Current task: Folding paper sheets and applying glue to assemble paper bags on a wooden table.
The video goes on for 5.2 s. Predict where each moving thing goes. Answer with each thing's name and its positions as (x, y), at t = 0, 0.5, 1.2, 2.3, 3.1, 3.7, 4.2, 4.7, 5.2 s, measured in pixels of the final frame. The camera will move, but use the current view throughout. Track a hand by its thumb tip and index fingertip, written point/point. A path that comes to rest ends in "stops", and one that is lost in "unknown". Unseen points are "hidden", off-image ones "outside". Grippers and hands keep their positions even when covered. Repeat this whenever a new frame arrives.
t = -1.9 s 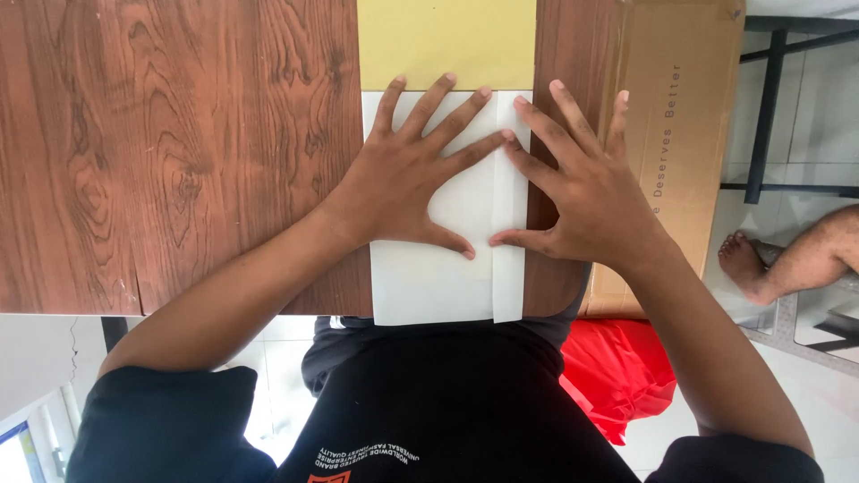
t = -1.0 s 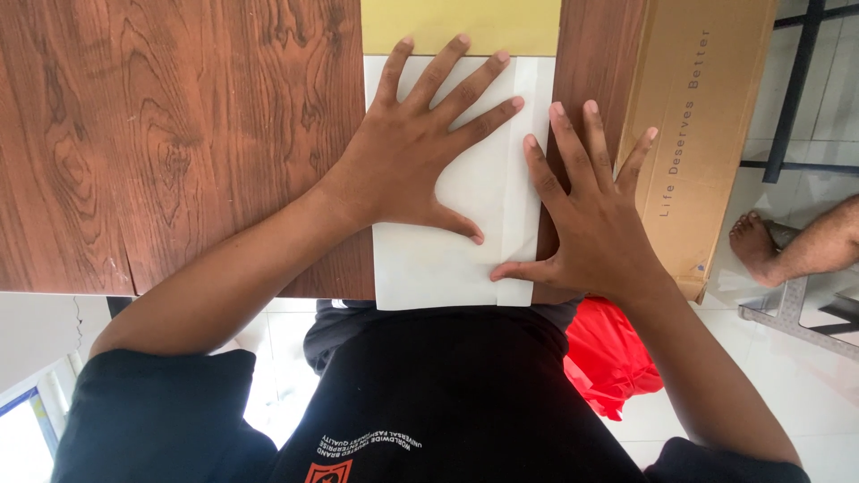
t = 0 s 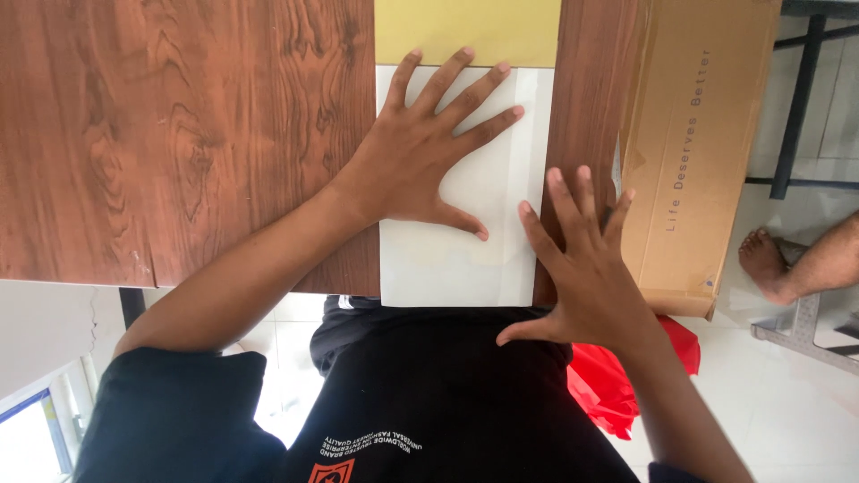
white paper bag: (462, 188) (466, 211) (455, 232) (431, 190) (450, 166) (460, 174) (466, 177) (468, 174) (460, 171)
left hand: (492, 248)/(523, 106) (464, 327)/(467, 242) (437, 316)/(435, 300) (422, 264)/(431, 227) (447, 208)/(463, 183) (470, 189)/(476, 185) (469, 170)/(466, 177) (470, 145)/(463, 161) (446, 197)/(430, 181)
right hand: (491, 346)/(521, 206) (500, 307)/(528, 267) (490, 323)/(519, 292) (493, 235)/(503, 204) (491, 204)/(486, 180) (500, 212)/(498, 197) (495, 202)/(498, 200) (488, 193)/(494, 195) (483, 178)/(496, 196)

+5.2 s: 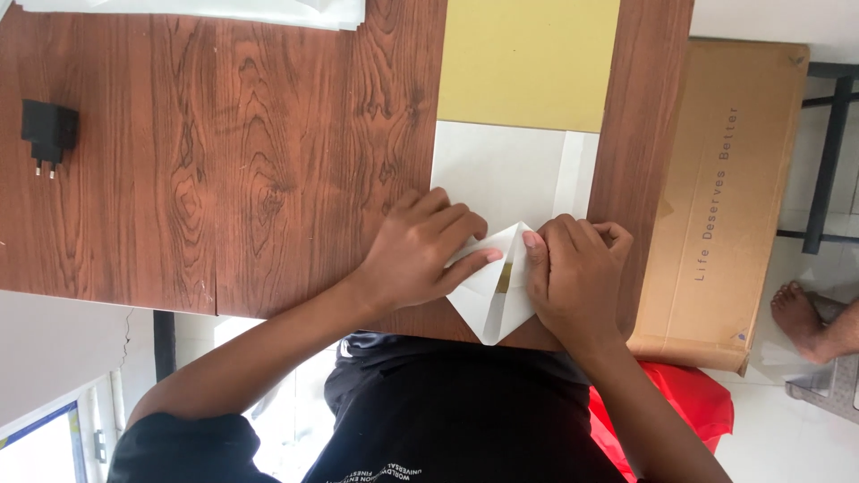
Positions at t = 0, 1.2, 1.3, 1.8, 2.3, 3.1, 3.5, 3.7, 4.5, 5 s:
white paper bag: (507, 225) (506, 221) (505, 220) (499, 220) (500, 215) (496, 214) (497, 209) stops
left hand: (496, 250)/(481, 234) (495, 239)/(489, 216) (472, 274)/(482, 240) (450, 262)/(469, 250) (468, 245)/(479, 231) (478, 213)/(464, 213) (485, 204)/(469, 210) (487, 210)/(464, 215) (471, 218)/(459, 208) (476, 238)/(495, 193)
right hand: (527, 232)/(536, 248) (522, 228)/(530, 238) (521, 241)/(531, 240) (528, 274)/(522, 267) (526, 250)/(533, 258) (505, 226)/(519, 235) (503, 208)/(513, 222) (503, 207)/(513, 223) (503, 201)/(515, 213) (507, 186)/(523, 201)

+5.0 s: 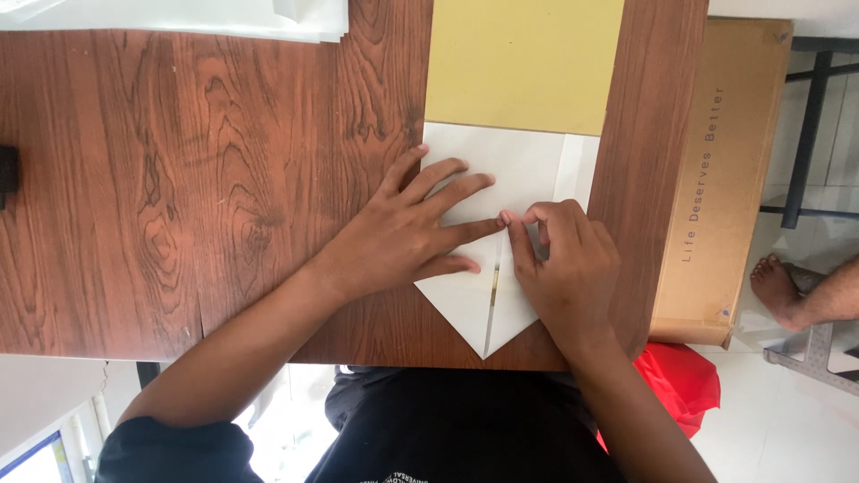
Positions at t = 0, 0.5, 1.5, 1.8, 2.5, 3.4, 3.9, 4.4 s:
left hand: (483, 270)/(501, 220) (475, 281)/(513, 218) (455, 316)/(515, 215) (452, 318)/(513, 216) (452, 316)/(511, 217) (464, 274)/(497, 216) stops
right hand: (511, 209)/(530, 226) (525, 312)/(513, 275) (495, 365)/(498, 297) (485, 411)/(479, 343) (489, 431)/(478, 380) outside outside outside

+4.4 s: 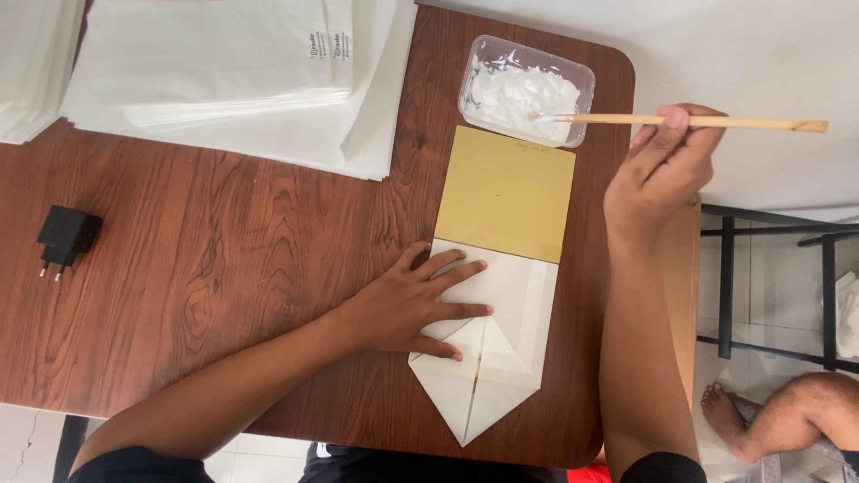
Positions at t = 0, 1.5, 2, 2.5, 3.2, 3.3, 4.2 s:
long wooden glue brush: (676, 121) (622, 431) (624, 426) (617, 432) (619, 432) (617, 428) (628, 426)
right hand: (685, 119)/(666, 118) (664, 457)/(642, 431) (657, 451)/(637, 424) (630, 443)/(614, 421) (639, 443)/(624, 421) (634, 438)/(619, 415) (655, 442)/(640, 422)

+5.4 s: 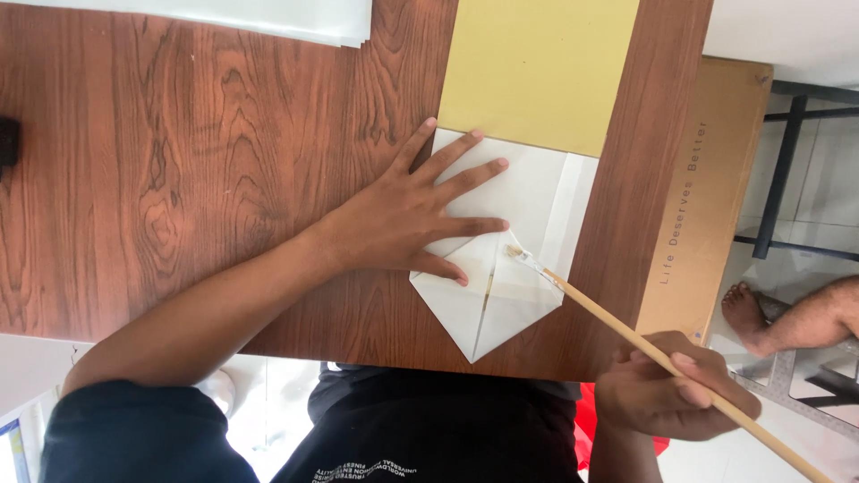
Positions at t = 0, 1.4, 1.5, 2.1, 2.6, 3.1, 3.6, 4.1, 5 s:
long wooden glue brush: (671, 366) (646, 374) (648, 383) (641, 383) (639, 383) (672, 385) (677, 377) (688, 406) (657, 374)
left hand: (469, 288)/(515, 224) (464, 288)/(502, 222) (465, 290)/(502, 224) (463, 289)/(503, 225) (458, 303)/(506, 227) (461, 299)/(507, 224) stops
right hand: (706, 394)/(695, 362) (656, 375)/(645, 353) (660, 388)/(647, 359) (650, 389)/(636, 357) (648, 397)/(638, 360) (693, 408)/(684, 378) (689, 377)/(673, 358) (719, 427)/(701, 399) (675, 374)/(659, 356)

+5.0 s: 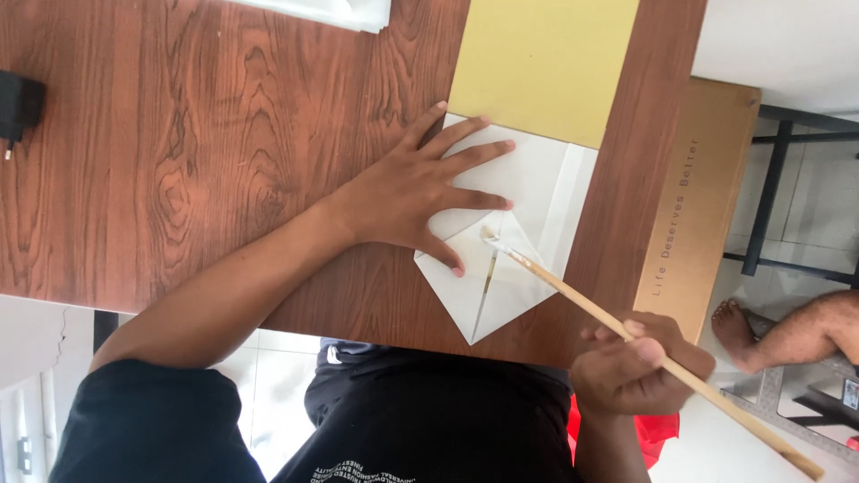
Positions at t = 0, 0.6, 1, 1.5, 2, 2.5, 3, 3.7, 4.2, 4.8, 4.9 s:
long wooden glue brush: (647, 349) (669, 360) (820, 225) outside (697, 278) (700, 292) (655, 292) (743, 261) outside outside outside
left hand: (465, 277)/(508, 207) (459, 278)/(506, 209) (459, 276)/(505, 206) (459, 275)/(506, 196) (464, 272)/(509, 190) (466, 273)/(510, 190) (466, 273)/(510, 188) (464, 274)/(510, 189) (474, 248)/(496, 199) (475, 240)/(483, 209) (475, 245)/(483, 210)
right hand: (664, 346)/(648, 334) (690, 358)/(673, 339) outside outside (740, 324)/(703, 295) (724, 323)/(697, 297) (682, 321)/(651, 304) (798, 309)/(754, 284) outside (649, 104)/(642, 114) (592, 207)/(583, 196)

